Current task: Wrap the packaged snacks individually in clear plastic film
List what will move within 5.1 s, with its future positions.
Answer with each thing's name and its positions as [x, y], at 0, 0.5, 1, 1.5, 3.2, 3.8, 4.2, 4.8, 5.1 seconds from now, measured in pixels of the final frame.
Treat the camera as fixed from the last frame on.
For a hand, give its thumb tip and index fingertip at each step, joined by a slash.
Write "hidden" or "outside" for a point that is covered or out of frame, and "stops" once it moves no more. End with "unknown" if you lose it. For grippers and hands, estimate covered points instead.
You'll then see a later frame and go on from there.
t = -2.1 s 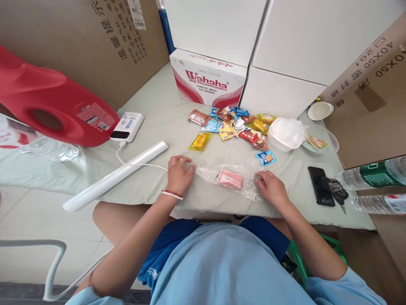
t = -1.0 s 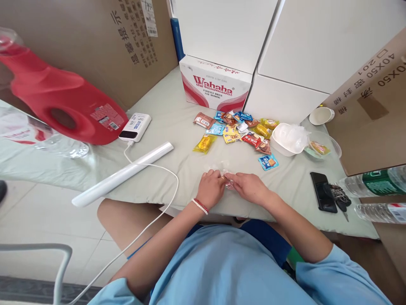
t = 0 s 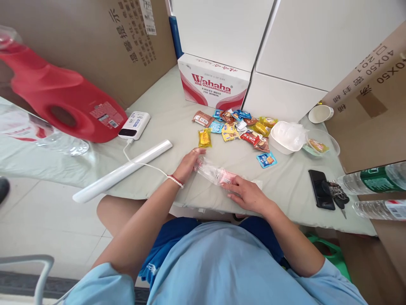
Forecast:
pink snack packet: [227, 178] [229, 178] [232, 179] [226, 175] hidden [313, 137] stops
clear plastic film sheet: [219, 175] [230, 178] [240, 181] [226, 175] hidden [313, 137] stops
clear plastic film sheet: hidden hidden hidden hidden hidden hidden [300, 137] [235, 198] [237, 193]
left hand: [203, 153]/[208, 155] [221, 176]/[219, 179] [230, 190]/[236, 182] [231, 191]/[236, 183] [217, 191]/[221, 188] [217, 191]/[221, 189] [217, 191]/[221, 190] [229, 187]/[228, 189] [225, 185]/[226, 182]
right hand: [229, 196]/[221, 186] [228, 190]/[222, 186] [252, 183]/[255, 176] [236, 172]/[235, 174] unknown

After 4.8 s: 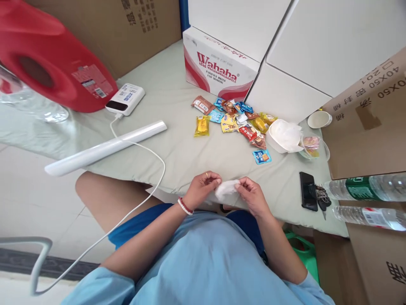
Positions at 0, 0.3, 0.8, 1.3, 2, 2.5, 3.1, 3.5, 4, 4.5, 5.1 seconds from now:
clear plastic film sheet: [227, 190] [228, 186] [232, 191] [225, 182] [231, 187] [236, 181] [239, 170] [243, 173] [238, 179] [247, 181] [252, 182]
left hand: [222, 179]/[221, 180] [218, 176]/[219, 173] [222, 182]/[214, 181] [223, 178]/[223, 180] [211, 170]/[206, 170] [213, 173]/[208, 173] [195, 167]/[196, 164] [195, 205]/[206, 209] [209, 177]/[217, 174] [214, 178]/[216, 176] [217, 177]/[220, 168]
right hand: [235, 184]/[237, 188] [238, 187]/[242, 189] [242, 191]/[243, 189] [235, 193]/[232, 188] [254, 185]/[254, 185] [276, 184]/[276, 184] [279, 176]/[280, 175] [277, 168]/[275, 166] [234, 152]/[231, 149] [278, 228]/[272, 225] [252, 175]/[248, 176]

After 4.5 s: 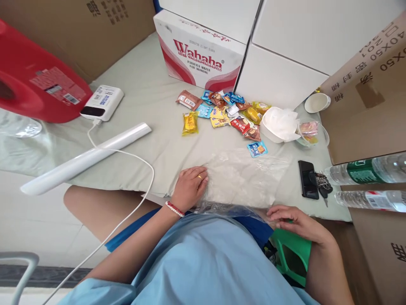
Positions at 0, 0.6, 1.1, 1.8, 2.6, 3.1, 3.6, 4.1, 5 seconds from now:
clear plastic film sheet: [238, 180] [239, 183] [234, 181] [223, 187] [223, 187] [223, 187] [223, 187] [223, 187] [230, 182]
brown snack packet: [252, 133] [252, 133] [250, 132] [242, 178] [234, 176] [234, 181] [234, 181] hidden hidden
blue snack packet: [257, 149] [257, 149] [257, 149] [257, 149] [257, 149] [255, 149] [252, 160] [232, 179] [235, 179]
left hand: [208, 178]/[210, 175] [210, 177]/[213, 167] [209, 180]/[213, 166] [209, 180]/[213, 167] [215, 194]/[211, 167] [213, 201]/[212, 169] [213, 201]/[212, 169] [209, 202]/[210, 170] [202, 195]/[207, 196]
right hand: [278, 223]/[271, 221] [247, 171]/[242, 172] [244, 137]/[254, 126] [252, 170]/[249, 173] [238, 186]/[233, 170] [266, 154]/[256, 140] [258, 165]/[250, 155] [232, 194]/[231, 176] [253, 209]/[248, 197]

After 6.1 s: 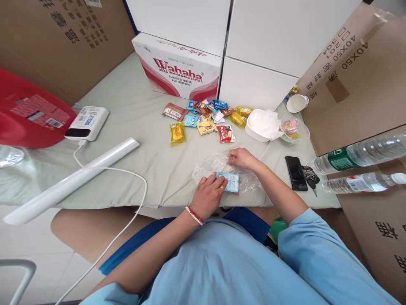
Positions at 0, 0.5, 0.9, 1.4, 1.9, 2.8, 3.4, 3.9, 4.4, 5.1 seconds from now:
clear plastic film sheet: [226, 174] [219, 181] [219, 182] [215, 185] [215, 184] [230, 183] [232, 186] [210, 182] [222, 182] [265, 174]
blue snack packet: [229, 181] [225, 183] [225, 183] [224, 183] [223, 182] [225, 181] [225, 181] [216, 181] [228, 181] hidden
left hand: [222, 187]/[230, 182] [215, 189]/[225, 185] [211, 176]/[204, 154] [199, 183]/[196, 191] [201, 183]/[199, 179] [223, 193]/[227, 183] [223, 195]/[228, 181] [207, 187]/[208, 182] [226, 191]/[230, 191] [232, 204]/[237, 206]
right hand: [227, 162]/[227, 158] [230, 190]/[220, 185] [230, 193]/[217, 189] [230, 193]/[215, 190] [226, 198]/[217, 191] [256, 200]/[252, 200] [248, 181]/[253, 184] [220, 180]/[215, 181] [231, 186]/[228, 175] [276, 174]/[274, 171]

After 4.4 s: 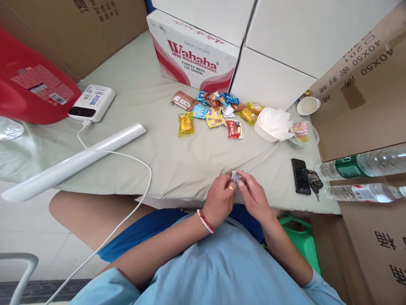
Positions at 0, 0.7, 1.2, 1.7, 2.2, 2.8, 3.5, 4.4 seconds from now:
clear plastic film sheet: [235, 178] [273, 175] [307, 132] [304, 131] [308, 134] stops
brown snack packet: hidden [273, 175] [307, 132] [304, 131] [308, 134] stops
clear plastic film sheet: hidden hidden hidden hidden [281, 126] [223, 172] [220, 192] [224, 183]
left hand: [234, 188]/[237, 188] [238, 201]/[243, 203] [208, 182]/[215, 180] [208, 181]/[214, 180] [209, 182]/[215, 181] [214, 182]/[208, 183] [218, 186]/[215, 189] [202, 175]/[198, 177]
right hand: [240, 183]/[236, 172] [284, 175]/[281, 172] [315, 130]/[313, 132] [315, 132]/[316, 131] [282, 135]/[282, 137] [238, 174]/[241, 175] [231, 172]/[232, 170] [241, 177]/[242, 183]

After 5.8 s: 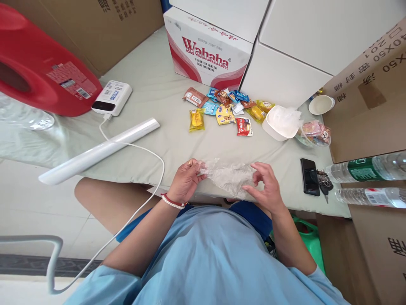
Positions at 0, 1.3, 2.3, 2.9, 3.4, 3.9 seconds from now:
clear plastic film sheet: [228, 176] [234, 166] [229, 166] [221, 166] stops
red and white snack packet: [244, 126] [244, 126] [257, 115] [223, 168] [228, 165] [228, 165]
left hand: [204, 163]/[199, 170] [210, 148]/[210, 148] [206, 172]/[208, 159] [207, 173]/[207, 157] stops
right hand: [244, 183]/[248, 166] [261, 197]/[252, 196] [257, 120]/[256, 118] [227, 174]/[224, 157] [225, 155]/[225, 146] [209, 117]/[209, 104]

